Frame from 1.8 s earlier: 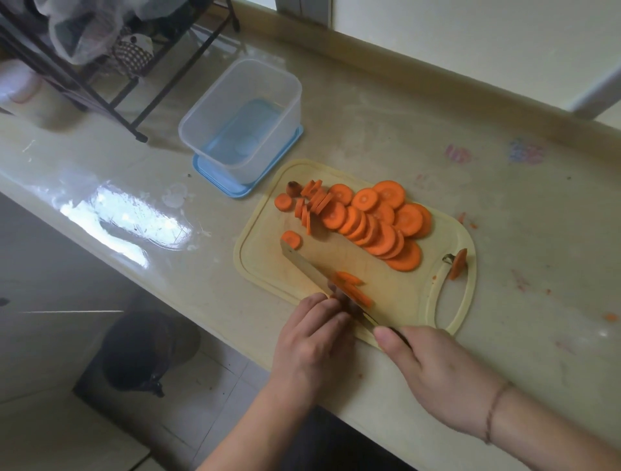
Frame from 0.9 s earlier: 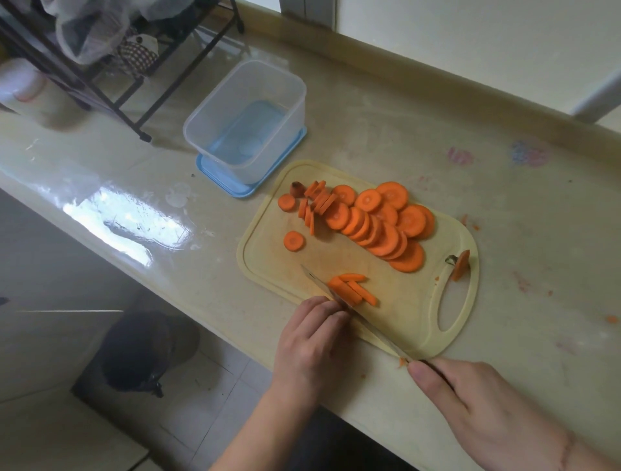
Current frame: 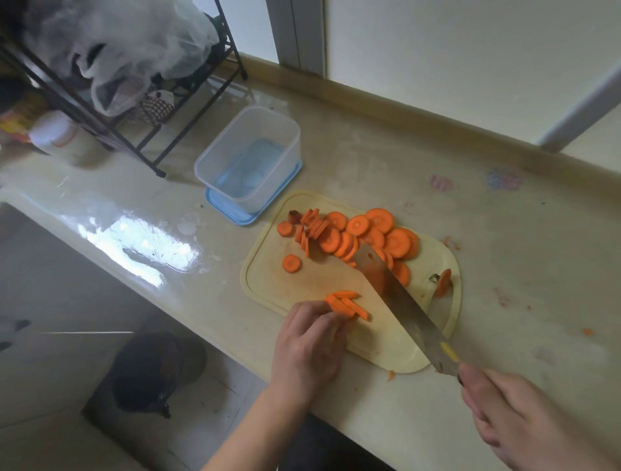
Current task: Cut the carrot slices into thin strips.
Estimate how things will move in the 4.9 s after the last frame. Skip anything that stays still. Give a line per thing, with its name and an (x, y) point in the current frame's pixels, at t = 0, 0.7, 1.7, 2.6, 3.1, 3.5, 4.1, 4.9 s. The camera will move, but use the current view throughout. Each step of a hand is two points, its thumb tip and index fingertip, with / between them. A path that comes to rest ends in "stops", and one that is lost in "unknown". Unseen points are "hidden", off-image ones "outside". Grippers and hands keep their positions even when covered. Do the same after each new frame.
steel cleaver with black handle: (423, 330) (462, 324) (441, 331) (392, 335) (390, 332) (390, 322) (393, 336) (377, 322)
carrot slice pieces: (344, 305) (356, 308) (359, 303) (352, 308) (351, 311) (353, 307) stops
left hand: (341, 319)/(340, 314) (347, 300)/(358, 295) (362, 319)/(358, 303) (360, 319)/(354, 307) (353, 319)/(344, 306) (360, 316)/(346, 301) (345, 326)/(354, 309) (354, 322)/(358, 308)
right hand: (463, 383)/(482, 412) (512, 384)/(518, 415) (488, 386)/(495, 416) (413, 359)/(440, 404) (421, 356)/(443, 396) (425, 341)/(445, 374) (439, 374)/(444, 391) (407, 342)/(427, 384)

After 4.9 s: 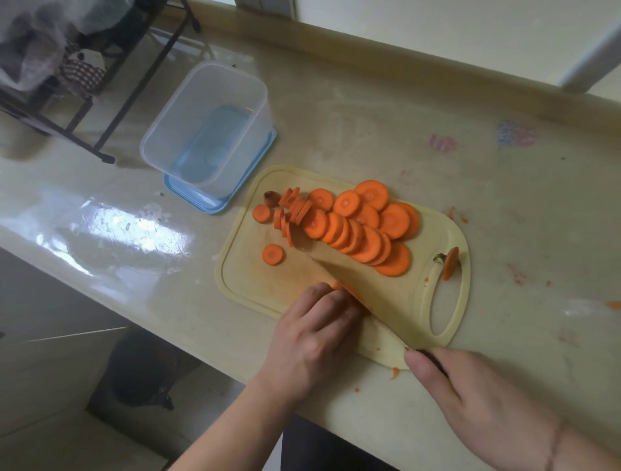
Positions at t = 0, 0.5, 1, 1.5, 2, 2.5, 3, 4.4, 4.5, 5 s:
steel cleaver with black handle: (376, 320) (382, 330) (379, 329) (387, 315) (384, 344) (372, 324) (382, 351) (375, 355) (376, 354) (358, 329)
carrot slice pieces: (346, 295) (352, 300) (351, 296) (348, 314) (357, 304) stops
left hand: (350, 315)/(353, 300) (345, 316)/(347, 302) (342, 318)/(347, 304) (342, 320)/(342, 308) (339, 317)/(340, 306) (339, 319)/(339, 308) (332, 324)/(337, 309) (331, 324)/(332, 314) (333, 325)/(332, 314) (332, 317)/(332, 312)
right hand: (414, 348)/(438, 387) (429, 371)/(454, 388) (423, 366)/(450, 396) (432, 356)/(465, 385) (435, 386)/(454, 405) (417, 350)/(452, 388) (435, 405)/(443, 406) (424, 402)/(445, 415) (425, 404)/(446, 420) (398, 359)/(432, 395)

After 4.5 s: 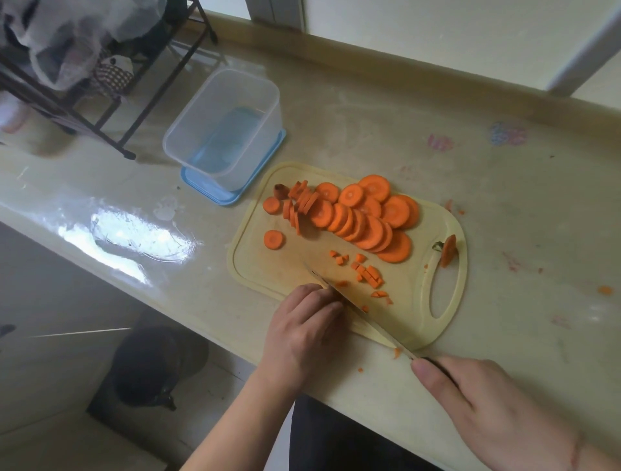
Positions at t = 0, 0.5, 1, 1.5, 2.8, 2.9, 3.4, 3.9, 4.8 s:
steel cleaver with black handle: (378, 328) (362, 305) (383, 325) (375, 329) (419, 365) (417, 362) (448, 360) (408, 390) (379, 338)
carrot slice pieces: (361, 277) (361, 277) (365, 278) (362, 275) (365, 275) (366, 276) (375, 276) stops
pile of round carrot slices: (351, 216) (351, 216) (351, 216) (351, 216) (351, 216) (351, 216) (351, 216) (354, 197) (432, 151)
left hand: (338, 309)/(337, 298) (337, 301)/(337, 297) (282, 300)/(291, 299) (348, 290)/(338, 293) (353, 273)/(353, 244) (357, 276)/(357, 249) (377, 258)/(392, 247) (399, 243)/(404, 236) (447, 261)/(454, 238)
right hand: (424, 365)/(445, 391) (399, 327)/(432, 367) (430, 374)/(440, 380) (392, 389)/(397, 355) (428, 419)/(425, 430) (439, 419)/(428, 420) (365, 357)/(374, 350) (447, 455)/(465, 439) (426, 371)/(436, 392)

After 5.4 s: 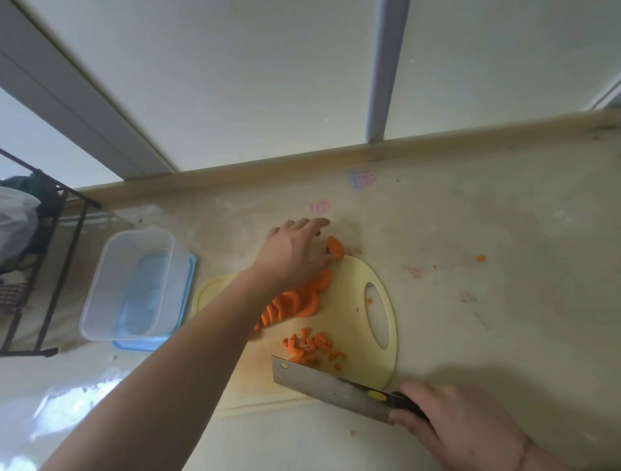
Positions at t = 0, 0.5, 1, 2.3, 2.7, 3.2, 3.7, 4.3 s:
steel cleaver with black handle: (349, 394) (369, 349) (357, 368) (373, 268) (390, 281) (383, 275) (355, 364) (355, 325)
carrot slice pieces: (310, 349) (283, 336) (282, 345) stops
pile of round carrot slices: (287, 301) (274, 289) (274, 292) (261, 302) (255, 293) (258, 296) (246, 306) (246, 307)
left hand: (334, 253)/(327, 219) (285, 279)/(289, 259) (323, 280)/(323, 251) (264, 359)/(246, 338) (309, 310)/(315, 299) (308, 309)/(308, 287) (284, 313)/(285, 296) (276, 300)/(279, 297)
right hand: (389, 412)/(410, 403) (413, 346)/(424, 344) (406, 370)/(417, 366) (416, 281)/(412, 268) (445, 295)/(432, 271) (436, 288)/(419, 267) (401, 360)/(395, 348) (396, 319)/(393, 302)

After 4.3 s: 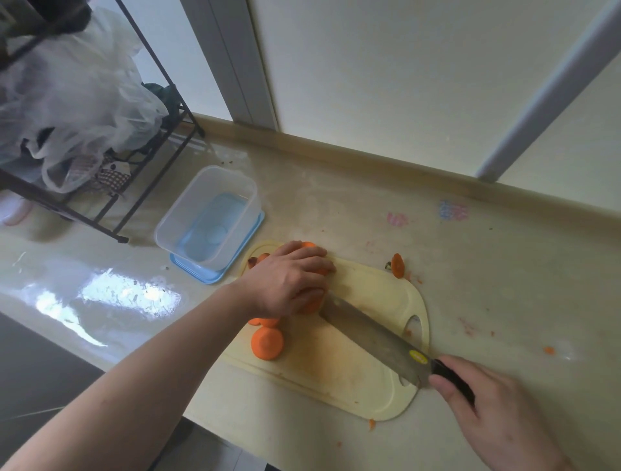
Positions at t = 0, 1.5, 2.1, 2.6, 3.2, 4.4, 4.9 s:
steel cleaver with black handle: (392, 351) (390, 386) (388, 396) (374, 381) (382, 396) (375, 389) (376, 403)
small stack of carrot slices: (267, 343) (346, 371) (346, 361) (348, 366) (345, 364) (340, 365) (342, 360)
left hand: (321, 288)/(323, 286) (355, 387)/(345, 362) (352, 382)/(354, 365) (348, 380)/(348, 372) (346, 381)/(351, 369) (344, 384)/(346, 376) (344, 387)/(344, 378)
right hand: (441, 369)/(439, 349) (417, 441)/(421, 419) (424, 423)/(401, 406) (417, 414)/(391, 399) (420, 420)/(400, 407) (420, 422)/(413, 426) (443, 469)/(422, 425)

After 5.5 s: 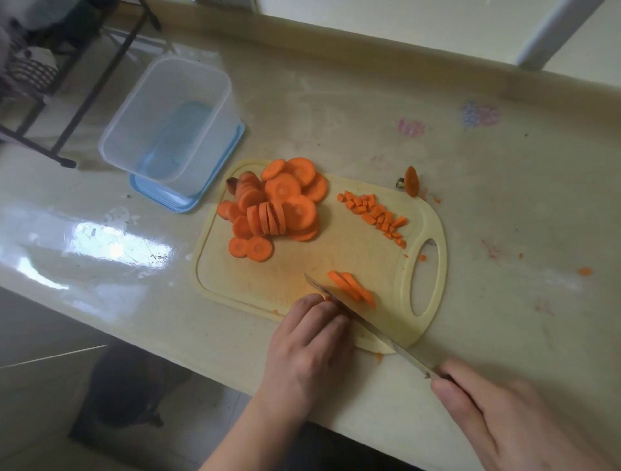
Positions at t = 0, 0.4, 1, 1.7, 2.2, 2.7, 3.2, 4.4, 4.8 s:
steel cleaver with black handle: (390, 344) (373, 324) (360, 305) (354, 308) (445, 320) (451, 332) (459, 334) (479, 329) (484, 323)
left hand: (345, 319)/(342, 313) (343, 318)/(341, 313) (338, 308)/(339, 302) (342, 307)/(340, 303) (356, 293)/(336, 266) (348, 304)/(338, 281) (359, 311)/(341, 287) (335, 314)/(323, 303) (327, 296)/(318, 293)
right hand: (473, 402)/(444, 376) (433, 364)/(428, 357) (409, 347)/(418, 356) (410, 356)/(409, 354) (529, 375)/(480, 357) (550, 391)/(488, 371) (537, 393)/(493, 371) (567, 379)/(513, 371) (572, 373)/(517, 363)

